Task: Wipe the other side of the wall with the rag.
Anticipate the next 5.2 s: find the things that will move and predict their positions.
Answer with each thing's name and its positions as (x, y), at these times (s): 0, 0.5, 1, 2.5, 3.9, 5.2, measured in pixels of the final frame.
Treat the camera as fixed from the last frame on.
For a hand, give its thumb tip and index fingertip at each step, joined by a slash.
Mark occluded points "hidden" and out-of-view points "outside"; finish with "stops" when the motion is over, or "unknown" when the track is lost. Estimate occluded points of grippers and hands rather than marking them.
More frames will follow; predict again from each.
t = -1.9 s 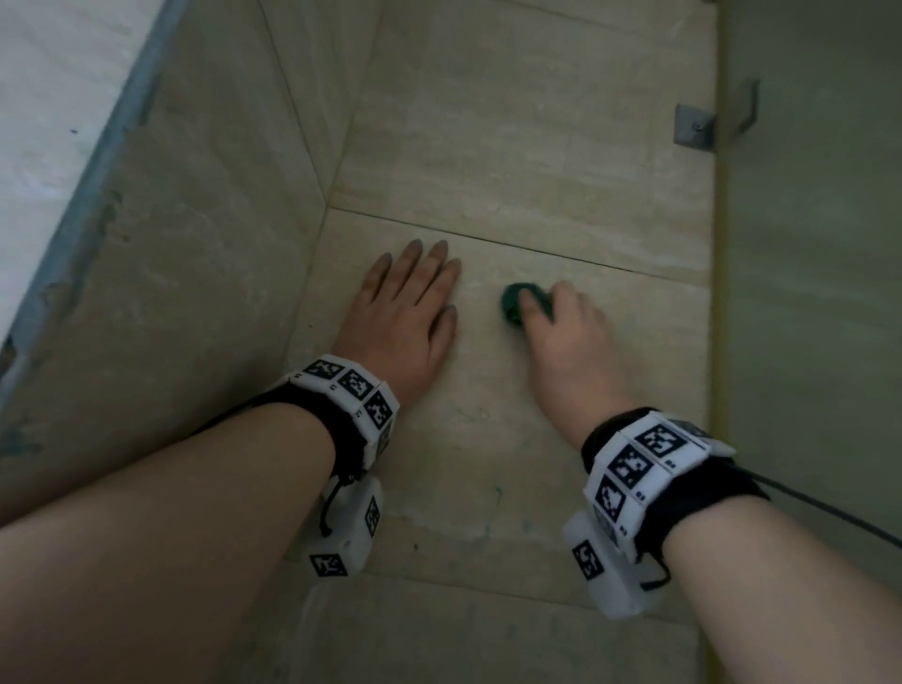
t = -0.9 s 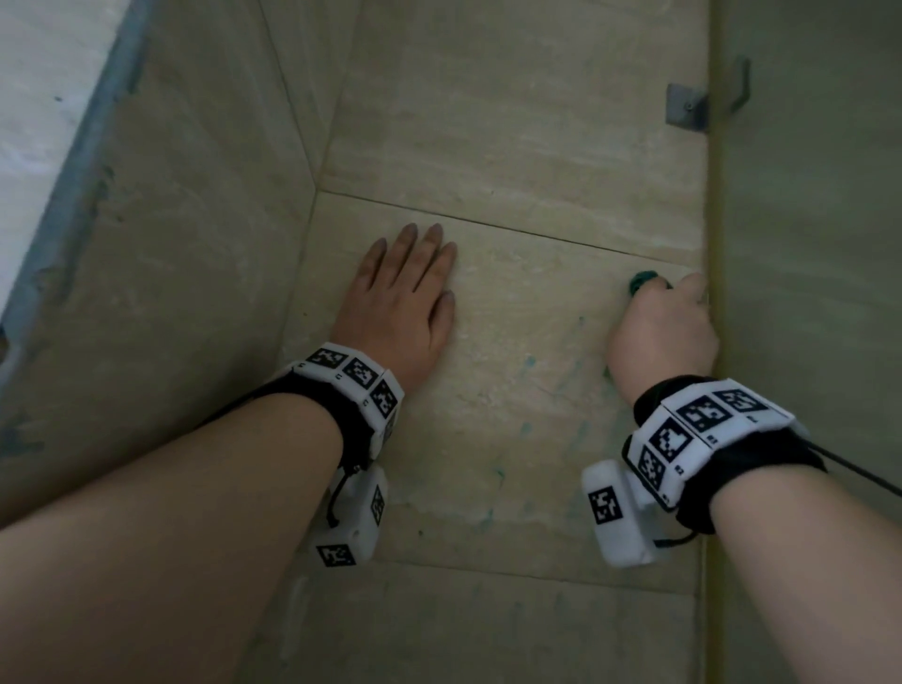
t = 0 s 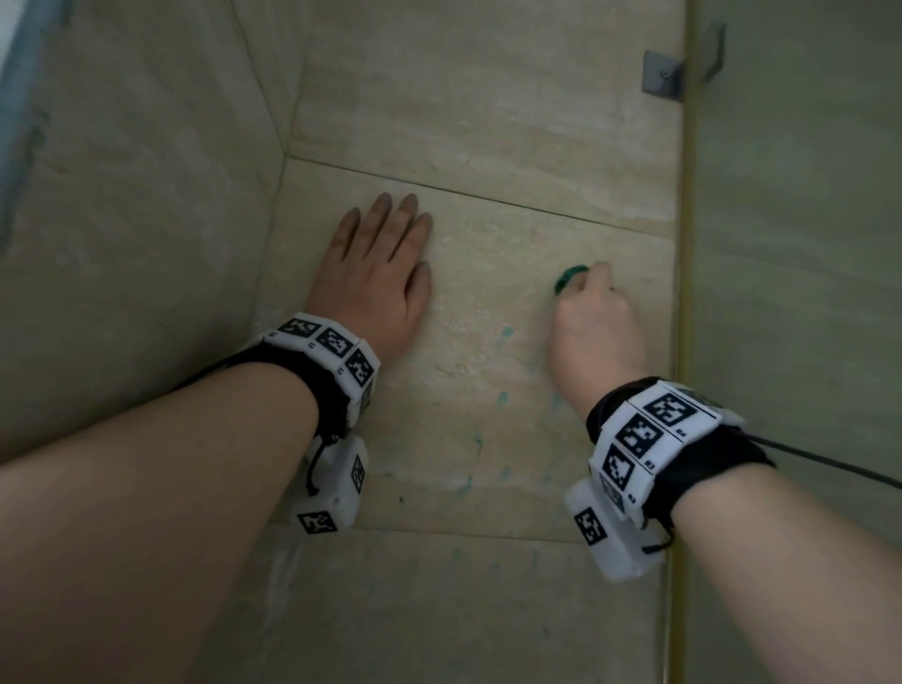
dark green rag: (571, 279) (619, 286) (583, 306) (418, 374) (465, 415) (514, 405)
right hand: (594, 312)/(581, 292) (629, 319)/(627, 309) (605, 326)/(592, 303) (458, 381)/(432, 368) (489, 430)/(476, 417) (536, 430)/(519, 402)

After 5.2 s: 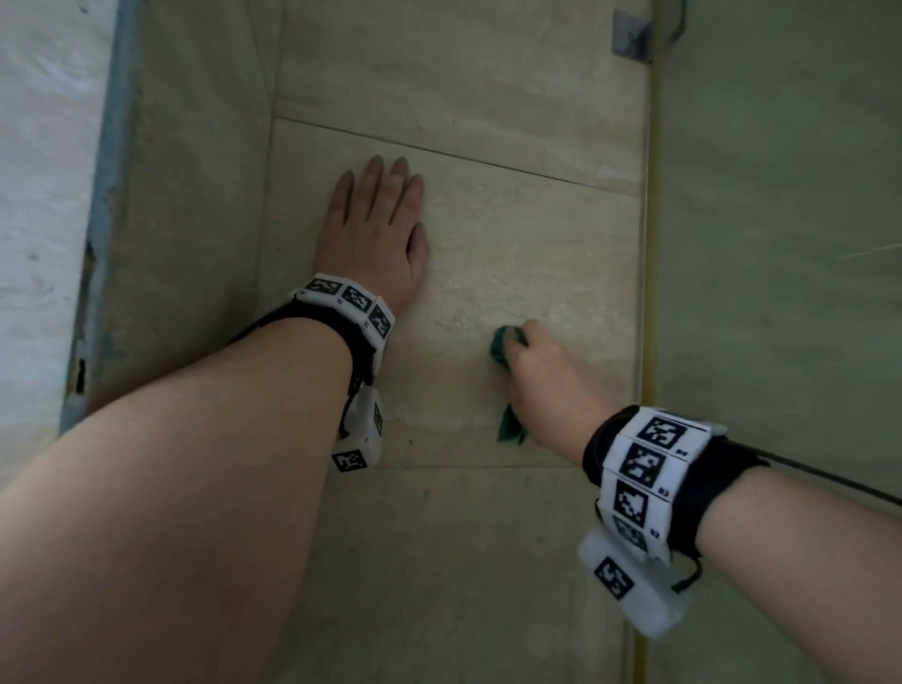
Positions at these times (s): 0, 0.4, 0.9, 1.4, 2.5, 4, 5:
dark green rag: (505, 353) (487, 369) (520, 414) (536, 324) (588, 390) (501, 431) (600, 415)
left hand: (422, 224)/(410, 181) (420, 224)/(411, 179) (421, 225)/(410, 180) (425, 235)/(422, 200) (469, 370)/(471, 286) stops
right hand: (525, 372)/(509, 349) (499, 394)/(492, 380) (549, 383)/(546, 369) (548, 341)/(533, 296) (606, 409)/(612, 370) (530, 484)/(510, 438) (599, 452)/(603, 426)

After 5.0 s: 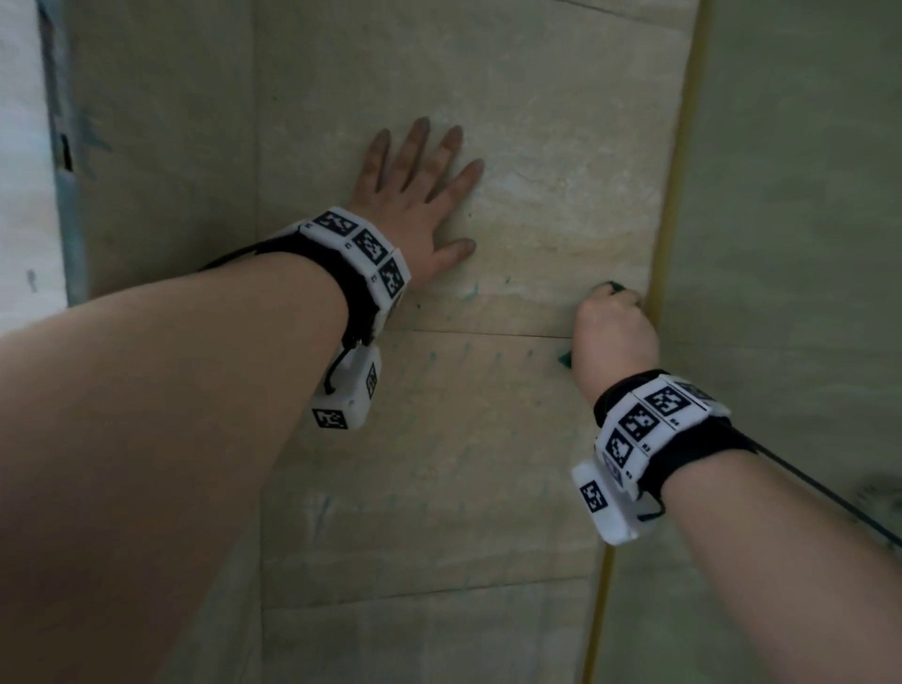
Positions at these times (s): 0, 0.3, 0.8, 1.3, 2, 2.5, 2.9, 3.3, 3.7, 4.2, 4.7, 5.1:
dark green rag: (610, 290) (616, 311) (529, 319) (572, 262) (542, 254) (497, 279) (463, 315) (436, 345) (508, 226) (454, 205) outside (385, 4)
left hand: (474, 238)/(479, 151) (475, 239)/(480, 152) (474, 239)/(479, 152) (474, 240)/(480, 155) (468, 220)/(463, 130) (460, 212)/(445, 115) (458, 213)/(445, 117) (439, 196)/(443, 129) (477, 139)/(473, 150) (470, 176)/(450, 147) (391, 8)/outside (369, 38)/outside
right hand: (604, 326)/(612, 302) (597, 342)/(604, 329) (543, 370)/(546, 380) (595, 293)/(581, 265) (558, 302)/(549, 246) (528, 325)/(499, 270) (504, 341)/(463, 303) (459, 365)/(424, 333) (510, 208)/(531, 198) (485, 224)/(458, 182) (533, 253)/(552, 199) (532, 255)/(551, 201)

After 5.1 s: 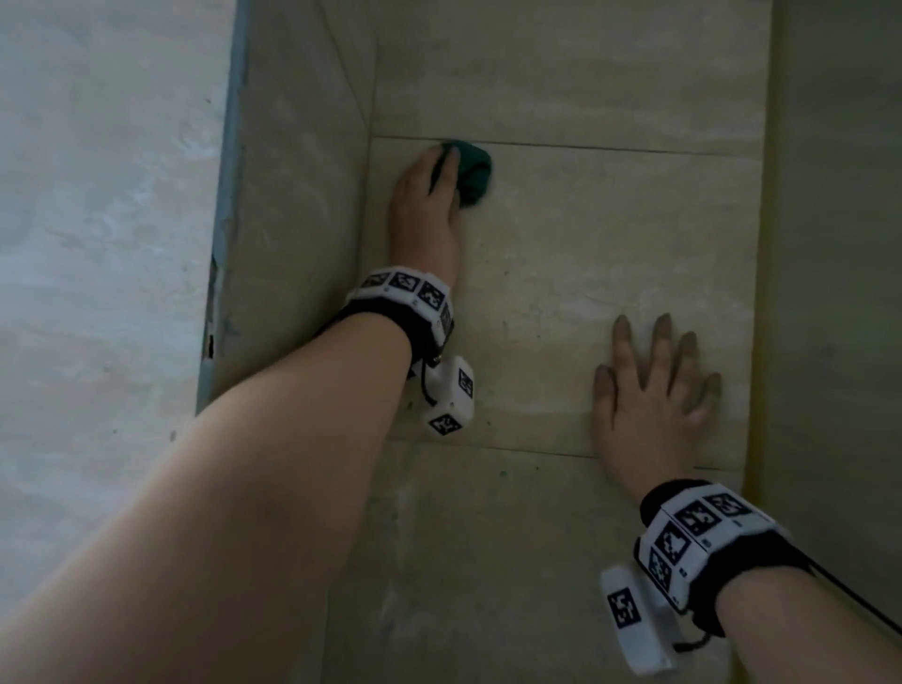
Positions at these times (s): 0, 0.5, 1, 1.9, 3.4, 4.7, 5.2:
dark green rag: (464, 172) (544, 299) (547, 426) (518, 338) (384, 384) (380, 424) (379, 412)
left hand: (450, 198)/(449, 160) (519, 314)/(535, 291) (513, 427)/(538, 412) (483, 372)/(500, 326) (381, 427)/(379, 421) (372, 448)/(357, 427) (370, 459)/(365, 444)
right hand: (604, 372)/(622, 319) (603, 373)/(619, 322) (595, 389)/(606, 336) (594, 401)/(600, 348) (585, 412)/(591, 358) (584, 418)/(585, 365) (579, 424)/(583, 371)

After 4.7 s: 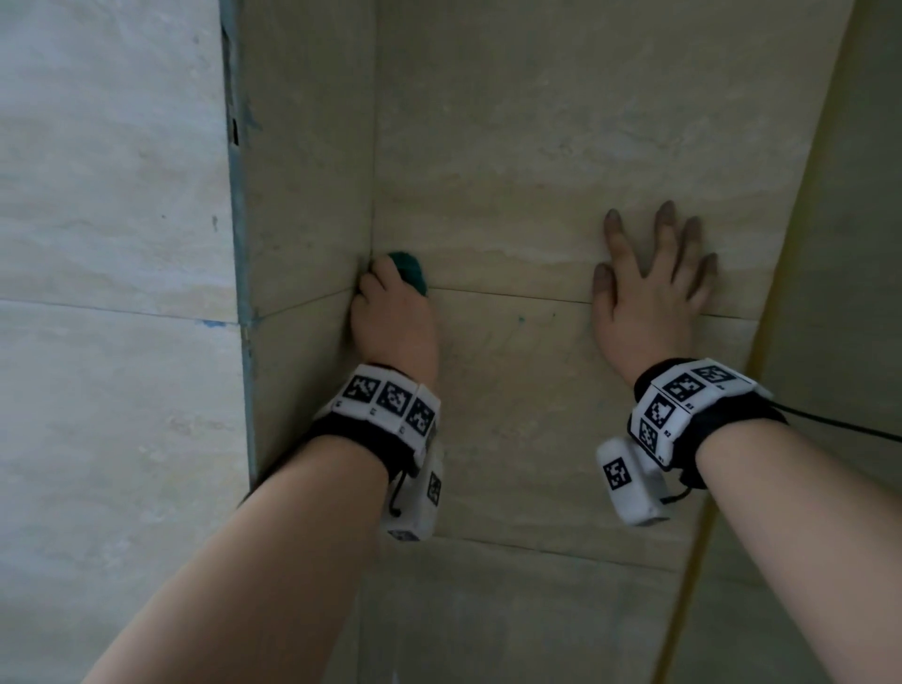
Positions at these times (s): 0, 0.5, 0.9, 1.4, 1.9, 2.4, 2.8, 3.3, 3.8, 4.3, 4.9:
dark green rag: (404, 274) (403, 262) (458, 247) (592, 354) (478, 262) (505, 293) (535, 374) (556, 361) (562, 308) (551, 387) (567, 267)
left hand: (397, 295)/(383, 278) (396, 303)/(390, 295) (448, 291)/(441, 247) (565, 361)/(587, 343) (453, 306)/(452, 244) (469, 344)/(486, 271) (508, 385)/(533, 357) (528, 377)/(553, 349) (544, 331)/(568, 293) (530, 394)/(543, 375) (555, 259)/(545, 250)
right hand: (606, 267)/(613, 214) (600, 273)/(610, 220) (602, 253)/(623, 200) (627, 211)/(668, 154) (623, 229)/(655, 175) (622, 235)/(651, 181) (621, 241)/(646, 188) (619, 243)/(643, 190) (619, 248)/(640, 194) (613, 259)/(637, 204) (564, 264)/(580, 225)

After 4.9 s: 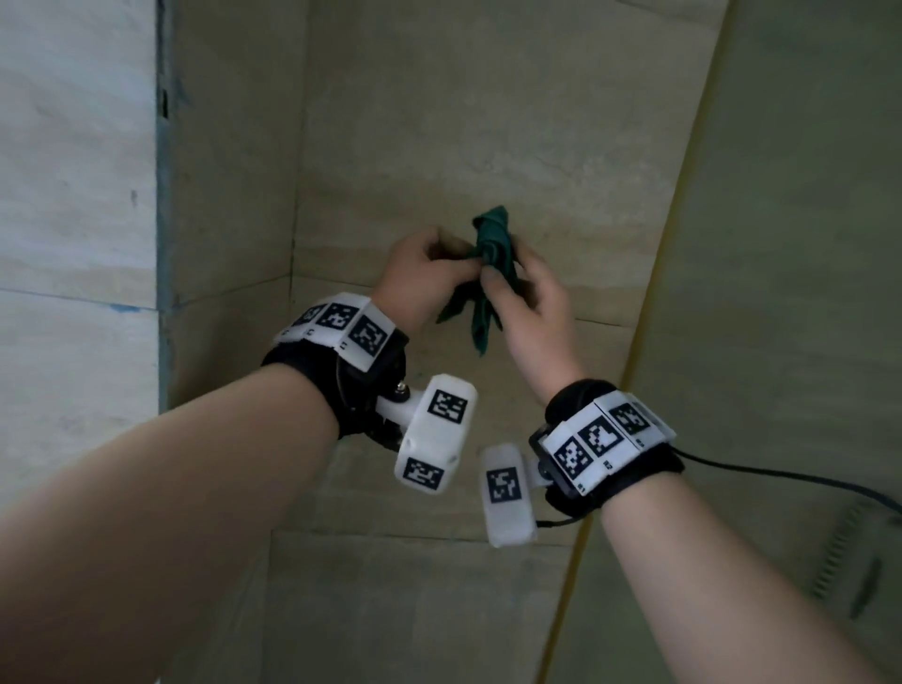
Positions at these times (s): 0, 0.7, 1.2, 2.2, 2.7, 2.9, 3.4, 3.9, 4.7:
dark green rag: (489, 272) (611, 215) (557, 243) (537, 343) (536, 383) (516, 365) (594, 349) (492, 401) (558, 383)
left hand: (478, 264)/(471, 256) (473, 301)/(459, 202) (478, 305)/(461, 215) (470, 348)/(481, 269) (469, 349)/(483, 269) (470, 347)/(484, 269) (470, 350)/(484, 269) stops
right hand: (487, 269)/(501, 236) (616, 237)/(620, 198) (565, 289)/(548, 235) (546, 401)/(525, 336) (535, 442)/(522, 378) (525, 423)/(499, 359) (576, 410)/(590, 342) (519, 456)/(483, 395) (550, 449)/(555, 376)

